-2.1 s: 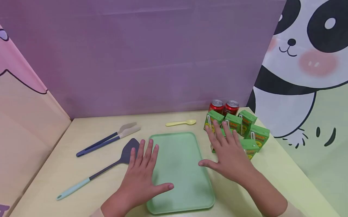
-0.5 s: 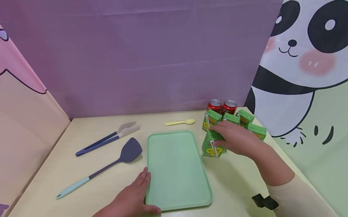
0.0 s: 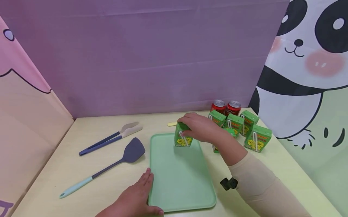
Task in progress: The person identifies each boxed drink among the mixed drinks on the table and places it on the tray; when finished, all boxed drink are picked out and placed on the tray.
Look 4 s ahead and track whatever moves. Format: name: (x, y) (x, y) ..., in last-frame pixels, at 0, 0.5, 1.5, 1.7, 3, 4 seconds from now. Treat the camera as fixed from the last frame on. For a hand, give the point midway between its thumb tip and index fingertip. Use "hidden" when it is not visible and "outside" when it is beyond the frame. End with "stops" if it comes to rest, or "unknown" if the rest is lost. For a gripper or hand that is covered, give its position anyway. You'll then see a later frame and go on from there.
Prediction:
green juice box with yellow flowers: (183, 135) (164, 133) (161, 133) stops
green drink box with brown picture: (226, 137) (226, 137) (226, 137) (226, 137) (219, 141) (189, 132)
right hand: (187, 129) (167, 127) (176, 123) (187, 121) (221, 132) (191, 126)

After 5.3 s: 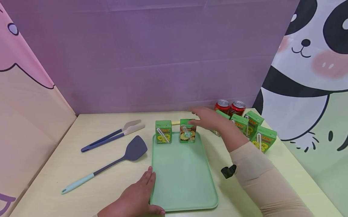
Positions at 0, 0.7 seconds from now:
right hand: (195, 117) (220, 112)

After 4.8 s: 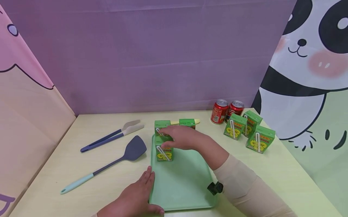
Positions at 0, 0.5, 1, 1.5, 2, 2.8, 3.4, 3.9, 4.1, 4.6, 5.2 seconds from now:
green juice box with yellow flowers: (235, 127) (235, 127) (235, 127) (235, 127) (233, 127) (221, 128) (199, 141) (190, 147) stops
right hand: (168, 139) (200, 117) (228, 116) (237, 120) (236, 121) (224, 124) (203, 135) (194, 141) (194, 141) (199, 133) (237, 120)

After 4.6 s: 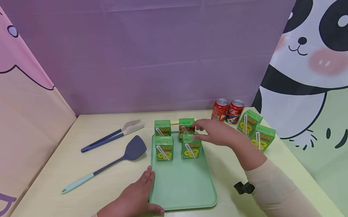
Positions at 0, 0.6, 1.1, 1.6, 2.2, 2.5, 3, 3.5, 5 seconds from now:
green juice box with yellow flowers: (263, 137) (263, 137) (261, 138) (260, 138) (253, 137) (241, 140) (220, 154) (202, 165) (165, 175)
right hand: (199, 133) (237, 119) (260, 129) (264, 133) (255, 131) (243, 136) (225, 147) (206, 159) (169, 168)

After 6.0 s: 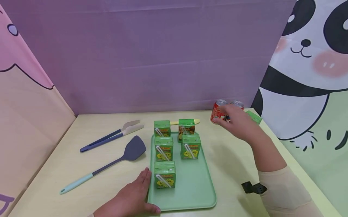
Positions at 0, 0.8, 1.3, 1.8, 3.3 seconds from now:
green juice box with yellow flowers: (254, 118) (247, 123) (248, 124) (242, 125) (209, 158)
right hand: (220, 116) (253, 115) (255, 118) (246, 119) (214, 153)

